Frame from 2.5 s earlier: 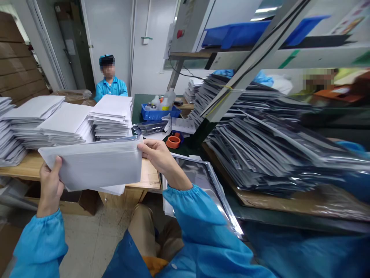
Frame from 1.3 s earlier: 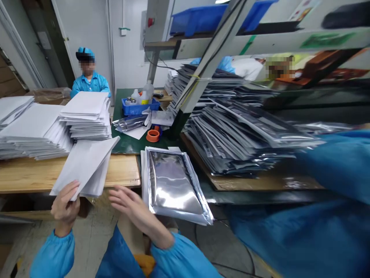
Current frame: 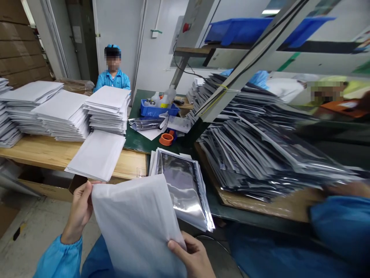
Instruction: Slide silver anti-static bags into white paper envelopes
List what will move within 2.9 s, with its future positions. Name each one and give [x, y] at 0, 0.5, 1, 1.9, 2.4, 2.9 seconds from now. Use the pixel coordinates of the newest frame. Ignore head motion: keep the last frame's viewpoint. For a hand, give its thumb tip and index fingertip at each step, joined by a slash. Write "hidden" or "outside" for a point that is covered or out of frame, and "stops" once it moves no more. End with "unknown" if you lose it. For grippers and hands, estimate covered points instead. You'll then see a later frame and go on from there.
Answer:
white paper envelope: [138, 228] [144, 234] [147, 260] [107, 200] [109, 143] [106, 145]
left hand: [91, 182]/[98, 184] [116, 194]/[116, 186] [121, 210]/[122, 216] [101, 204]/[90, 189] [112, 136]/[99, 131] [124, 150]/[119, 140]
right hand: [166, 242]/[169, 250] [173, 250]/[167, 241] [167, 252]/[167, 260] unknown

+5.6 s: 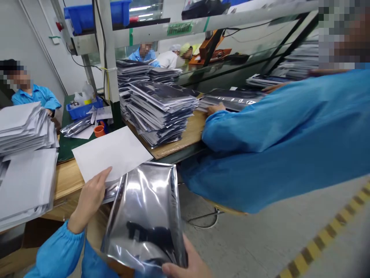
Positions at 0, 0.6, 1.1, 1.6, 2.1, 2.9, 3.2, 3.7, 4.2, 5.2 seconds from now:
silver anti-static bag: hidden [134, 192] [132, 193] [134, 205] [137, 219] [123, 271] outside outside outside hidden
white paper envelope: [111, 155] [107, 155] [111, 151] [110, 173] [105, 181] [84, 218] [95, 246] [103, 275] outside [44, 222]
left hand: [102, 183]/[110, 169] [95, 182]/[93, 173] [95, 172]/[95, 170] [84, 210]/[90, 200] [86, 229]/[86, 235] [63, 258]/[67, 252] [74, 263]/[76, 262] outside outside unknown

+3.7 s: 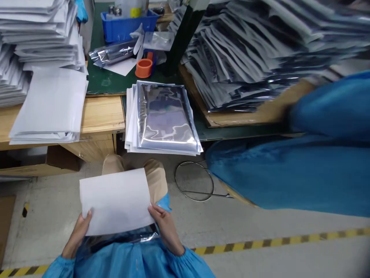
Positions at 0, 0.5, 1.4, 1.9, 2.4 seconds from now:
white paper envelope: [116, 201] [115, 207] [65, 147] [33, 108] [39, 96]
left hand: [93, 209]/[94, 209] [93, 237]/[91, 220] unknown
right hand: [149, 207]/[145, 205] [142, 222]/[142, 206] unknown

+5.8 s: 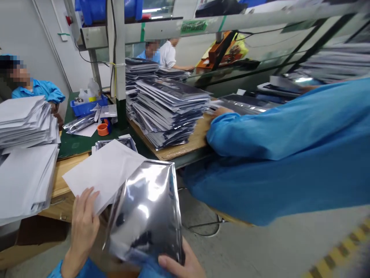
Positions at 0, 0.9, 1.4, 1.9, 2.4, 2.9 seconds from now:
silver anti-static bag: hidden [136, 208] [139, 211] [148, 216] outside outside
white paper envelope: [104, 171] [91, 185] [95, 190] [100, 192] [78, 227] [97, 254]
left hand: [91, 210]/[99, 196] [81, 236]/[85, 239] [90, 254]/[93, 259] [93, 233]/[99, 228] [63, 272]/[62, 260] [79, 277]/[81, 274]

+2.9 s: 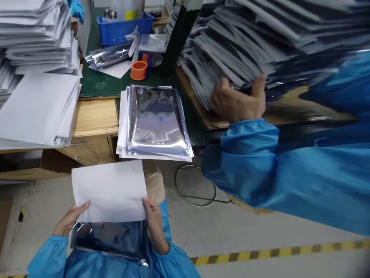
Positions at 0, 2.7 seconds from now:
white paper envelope: [110, 192] [27, 95]
left hand: [92, 203]/[92, 199] [151, 147]/[160, 129]
right hand: [145, 198]/[138, 198] [194, 197]/[182, 188]

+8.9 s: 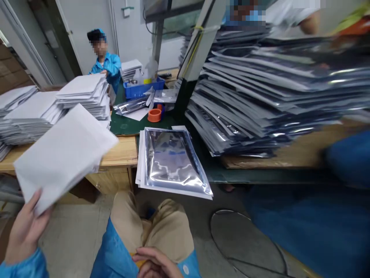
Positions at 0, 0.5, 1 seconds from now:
white paper envelope: [62, 154] [78, 141] [78, 141]
left hand: [41, 195]/[43, 183] [99, 179]/[96, 168] [175, 174]/[182, 174]

